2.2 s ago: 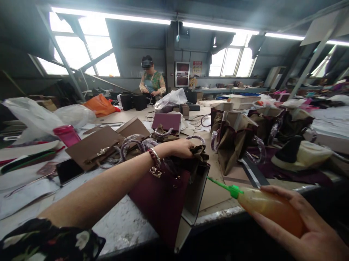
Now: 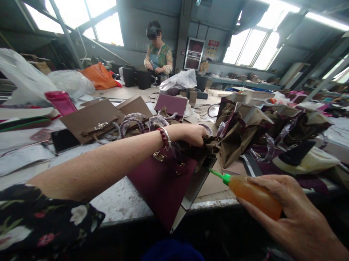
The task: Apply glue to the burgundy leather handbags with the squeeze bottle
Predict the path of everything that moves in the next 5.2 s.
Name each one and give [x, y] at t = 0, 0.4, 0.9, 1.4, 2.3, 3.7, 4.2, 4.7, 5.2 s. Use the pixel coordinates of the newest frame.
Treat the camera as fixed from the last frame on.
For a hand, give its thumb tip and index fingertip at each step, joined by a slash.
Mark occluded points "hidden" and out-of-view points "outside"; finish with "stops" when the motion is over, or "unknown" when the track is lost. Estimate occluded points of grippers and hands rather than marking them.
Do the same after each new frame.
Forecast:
burgundy leather handbag with olive lining: [170, 179] [169, 178] [168, 176] [167, 177] [169, 172] [184, 175] [179, 184] [170, 193] [169, 200]
amber glue squeeze bottle with green nozzle: [252, 194] [235, 214] [238, 215] [241, 212] [233, 214] [235, 215] [234, 219] [232, 219] [235, 238]
left hand: [200, 147]/[199, 148] [199, 145]/[197, 145] [196, 145]/[197, 144] [197, 145]/[195, 145] [189, 141]/[193, 145] [195, 161]/[198, 164] [191, 171]/[193, 173] [181, 185]/[185, 186] [173, 191]/[172, 191]
right hand: [248, 196]/[249, 183] [230, 216]/[231, 203] [234, 215]/[236, 202] [235, 213]/[238, 199] [227, 216]/[230, 203] [230, 216]/[234, 205] [230, 221]/[231, 208] [229, 224]/[231, 211] [231, 238]/[231, 224]

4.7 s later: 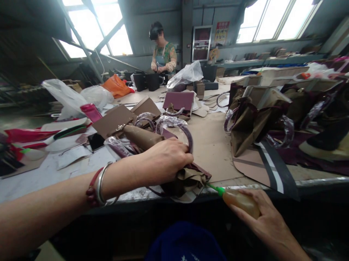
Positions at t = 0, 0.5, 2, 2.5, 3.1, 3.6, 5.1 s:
burgundy leather handbag with olive lining: [172, 173] [169, 176] [164, 183] [166, 183] stops
amber glue squeeze bottle with green nozzle: [239, 202] [240, 217] [228, 222] [232, 217] [229, 212] [228, 217] outside
left hand: [181, 166]/[186, 167] [172, 169]/[173, 171] [165, 195]/[169, 186] [165, 194]/[169, 187] [167, 194]/[169, 188] stops
right hand: [235, 206]/[239, 195] [235, 216]/[238, 206] [222, 222]/[224, 212] [225, 217]/[228, 206] [223, 212]/[227, 203] [222, 217]/[227, 208] outside/[200, 249]

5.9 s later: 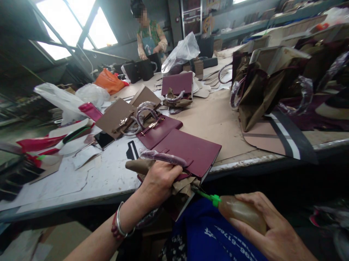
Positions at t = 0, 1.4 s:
amber glue squeeze bottle with green nozzle: [240, 214] [234, 246]
right hand: [234, 211]/[234, 198] [227, 249]/[222, 235]

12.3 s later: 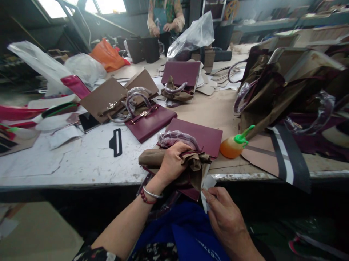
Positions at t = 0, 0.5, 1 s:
small white wiping cloth: [207, 191] [204, 202] [203, 210]
right hand: [216, 204]/[200, 191] [201, 202]/[199, 213] [194, 199]/[193, 209]

